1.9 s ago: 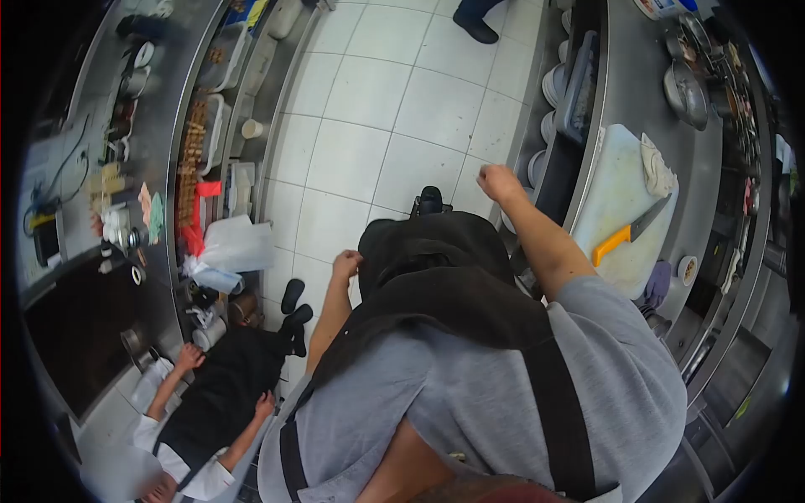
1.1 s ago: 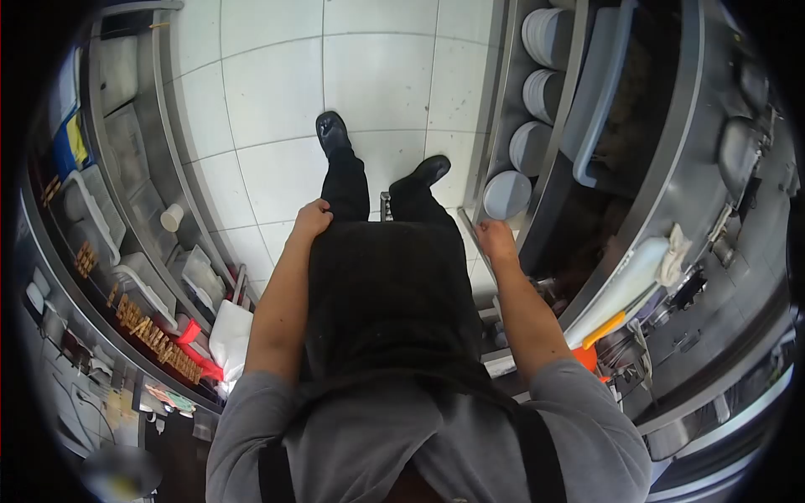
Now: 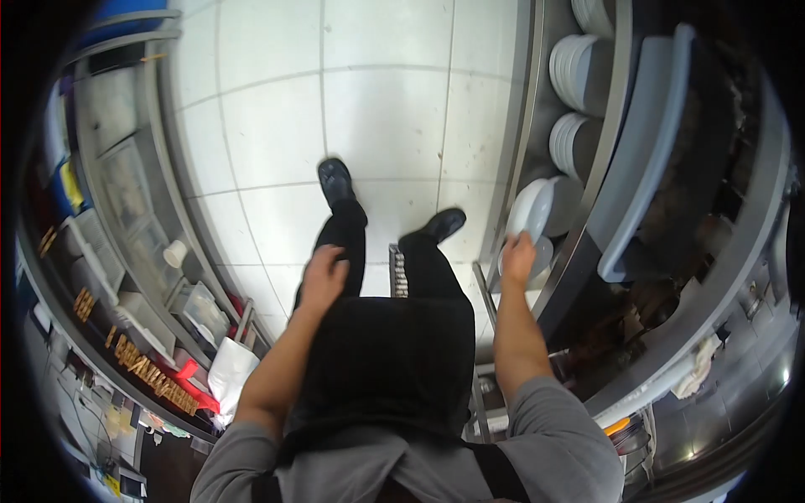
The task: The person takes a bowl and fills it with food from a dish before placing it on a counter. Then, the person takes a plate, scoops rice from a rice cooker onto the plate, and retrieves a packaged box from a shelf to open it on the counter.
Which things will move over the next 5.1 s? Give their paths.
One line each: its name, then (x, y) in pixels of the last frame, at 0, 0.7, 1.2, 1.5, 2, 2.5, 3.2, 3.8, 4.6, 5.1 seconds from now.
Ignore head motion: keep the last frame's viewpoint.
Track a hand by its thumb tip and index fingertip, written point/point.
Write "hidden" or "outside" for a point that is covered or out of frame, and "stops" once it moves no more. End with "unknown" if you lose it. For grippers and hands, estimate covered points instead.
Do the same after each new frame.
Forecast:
white shallow bowl: (530, 211) (90, 304) hidden hidden hidden hidden hidden hidden hidden hidden
left hand: (345, 260)/(341, 247) (98, 322)/(91, 269) unknown
right hand: (511, 232)/(517, 239) (247, 382)/(217, 348) outside unknown

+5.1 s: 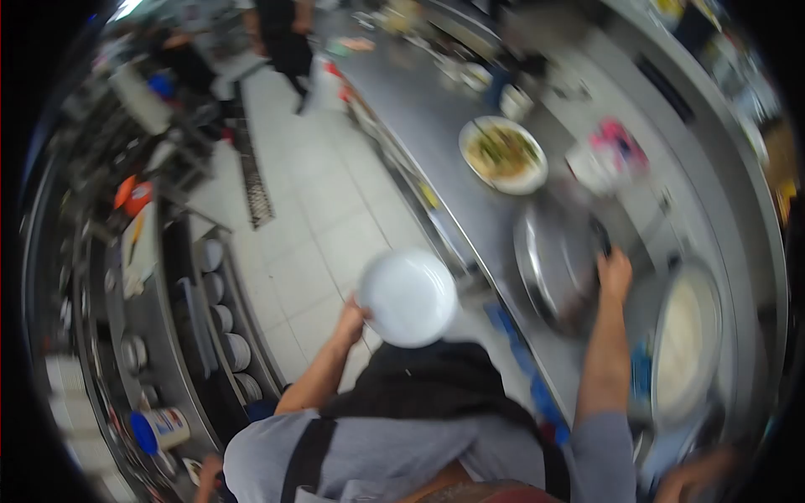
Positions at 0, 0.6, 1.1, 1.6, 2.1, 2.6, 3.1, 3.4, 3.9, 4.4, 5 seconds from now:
white shallow bowl: (407, 298) (398, 299) (405, 295) (408, 286) (494, 269) (566, 325) (614, 290) (697, 248) (699, 239) stops
large steel rice cooker lid: (562, 262) (565, 255) (557, 257) (548, 251) (557, 242) stops
white plastic rice paddle: (634, 461) (634, 461) (634, 461) (634, 461) (634, 461) (630, 449) (656, 467) (715, 363) (706, 314) (695, 304) (676, 308)
left hand: (369, 313)/(371, 288) (365, 318)/(366, 294) (368, 312)/(370, 286) (370, 303)/(377, 279) (454, 274)/(470, 256) (540, 335)/(547, 311) (589, 309)/(591, 288) (676, 257)/(676, 230) (682, 241)/(680, 224) stops
right hand: (602, 253)/(612, 246) (588, 249)/(597, 245) (577, 252)/(588, 249) (576, 251)/(593, 246) (591, 427)/(588, 429) (635, 458)/(631, 459) (653, 480)/(659, 476) (713, 384)/(718, 379) (712, 323)/(712, 320) (699, 315)/(698, 315) (680, 311)/(683, 313)

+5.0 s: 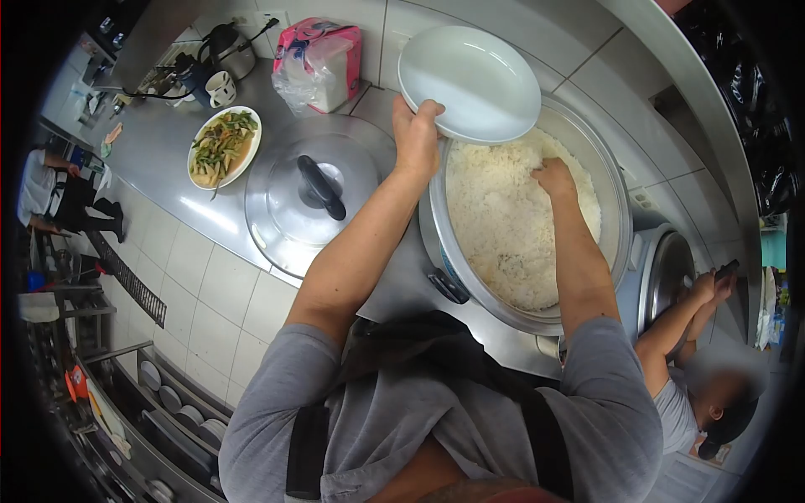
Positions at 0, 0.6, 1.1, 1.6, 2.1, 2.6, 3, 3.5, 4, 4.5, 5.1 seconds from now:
white shallow bowl: (469, 84) (518, 136) (506, 128) (470, 78) (472, 79) (460, 75) (474, 120) (505, 194) (484, 210) (356, 219) (356, 234)
white plastic rice paddle: (528, 166) (554, 132) (537, 146) (551, 131) (535, 139) (506, 149) (570, 132) (588, 188) (508, 224) (525, 160) (470, 172)
left hand: (437, 104)/(424, 86) (483, 114)/(471, 105) (457, 108)/(454, 98) (427, 85)/(418, 77) (430, 86)/(424, 79) (417, 85)/(409, 77) (422, 109)/(416, 97) (451, 178)/(449, 154) (422, 193)/(428, 167) (289, 239)/(295, 212) (288, 254)/(294, 228)
right hand: (536, 168)/(542, 167) (582, 151)/(581, 134) (585, 176)/(571, 150) (567, 138)/(565, 137) (538, 141)/(546, 139) (523, 146)/(523, 153) (585, 145)/(575, 145) (615, 228)/(608, 202) (562, 230)/(548, 207) (540, 167)/(545, 166) (480, 177)/(492, 181)

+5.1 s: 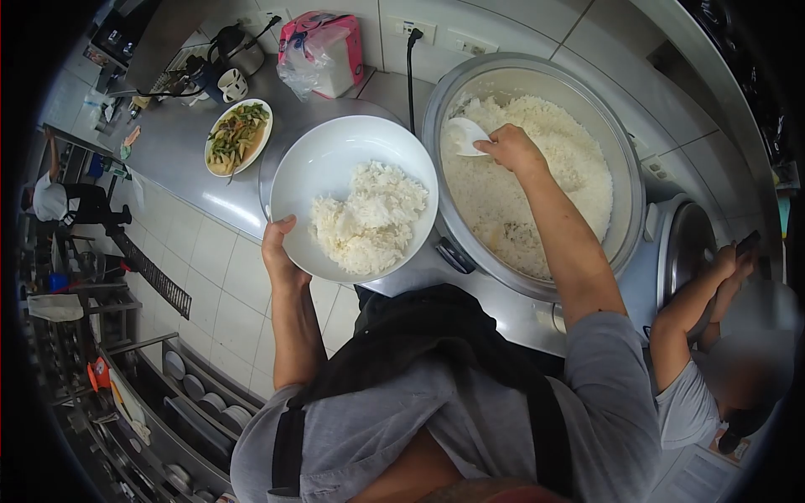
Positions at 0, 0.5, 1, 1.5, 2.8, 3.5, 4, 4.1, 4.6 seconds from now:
white shallow bowl: (355, 199) (411, 226) (473, 250) (308, 214) (238, 228) (242, 226) (260, 221) (265, 218) (210, 225)
large steel rice cooker lid: (265, 176) (265, 176) (265, 176) (265, 176) (358, 125) (560, 131) (560, 141) (564, 140) (464, 116)
white plastic rice paddle: (468, 138) (506, 126) (644, 244) (576, 302) hidden hidden hidden hidden hidden
left hand: (288, 218)/(297, 196) (342, 197)/(355, 168) (351, 213)/(373, 202) (242, 228)/(257, 207) (225, 266)/(221, 253) (222, 263)/(223, 250) (232, 260)/(235, 248) (237, 257)/(241, 247) (202, 260)/(203, 248)
right hand: (479, 143)/(493, 147) (533, 144)/(533, 130) (639, 281)/(642, 267) (595, 308)/(601, 299) (428, 87)/(426, 67) (599, 107)/(603, 88) (597, 119)/(603, 103) (598, 120)/(603, 104) (367, 106)/(366, 96)

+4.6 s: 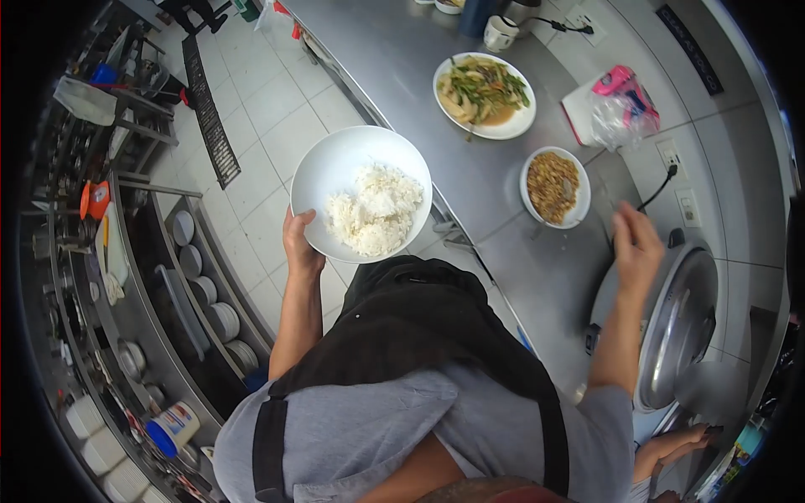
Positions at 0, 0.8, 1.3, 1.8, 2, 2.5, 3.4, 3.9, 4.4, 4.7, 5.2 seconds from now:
white shallow bowl: (361, 194) (129, 188) (106, 269) (101, 317) (107, 319) (66, 257) hidden hidden hidden hidden hidden
left hand: (307, 210)/(310, 186) (149, 215)/(151, 212) (116, 284)/(120, 288) (106, 324)/(110, 327) (112, 326)/(116, 329) (92, 188)/(93, 189) (143, 100)/(143, 103) (154, 62)/(154, 64) (151, 78)/(151, 80) (159, 44)/(160, 47) (152, 37)/(153, 39)
right hand: (619, 216)/(624, 204) (350, 135)/(359, 132) (222, 77)/(227, 76) (167, 138)/(171, 135) (161, 124)/(166, 121) (173, 105)/(177, 102) (188, 27)/(191, 27) (197, 15)/(200, 15) (180, 1)/(182, 0) outside outside

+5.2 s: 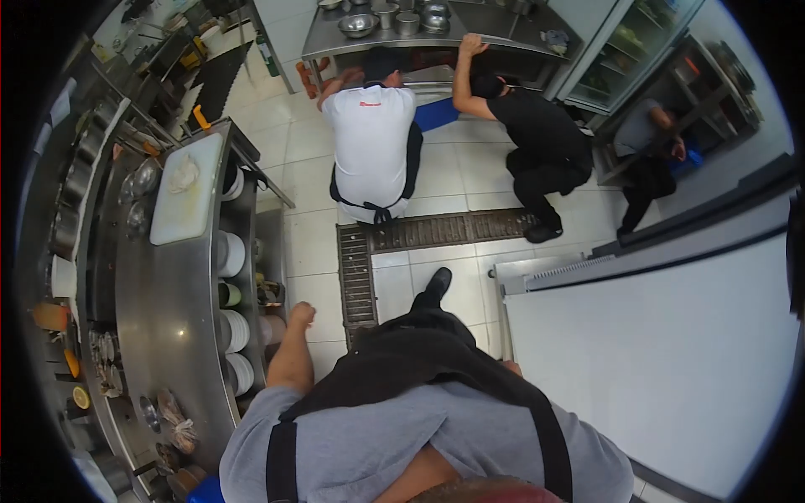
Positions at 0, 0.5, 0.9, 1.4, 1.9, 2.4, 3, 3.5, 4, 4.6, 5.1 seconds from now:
left hand: (312, 311)/(312, 313) (337, 305)/(336, 304) (363, 230)/(366, 223) (372, 210)/(371, 206) (349, 259)/(353, 258) (368, 259)/(368, 256) (359, 265)/(361, 259) (366, 245)/(366, 241) (330, 248)/(329, 249) (377, 237)/(375, 236) (457, 354)/(456, 352)
right hand: (499, 361)/(500, 365) (523, 199)/(524, 201) (516, 281)/(517, 284) (522, 274)/(520, 277) (522, 261)/(521, 263) (525, 242)/(524, 244) (528, 262)/(528, 262) (514, 262)/(514, 263) (474, 291)/(477, 292) (463, 371)/(464, 371) (424, 495)/(422, 493)

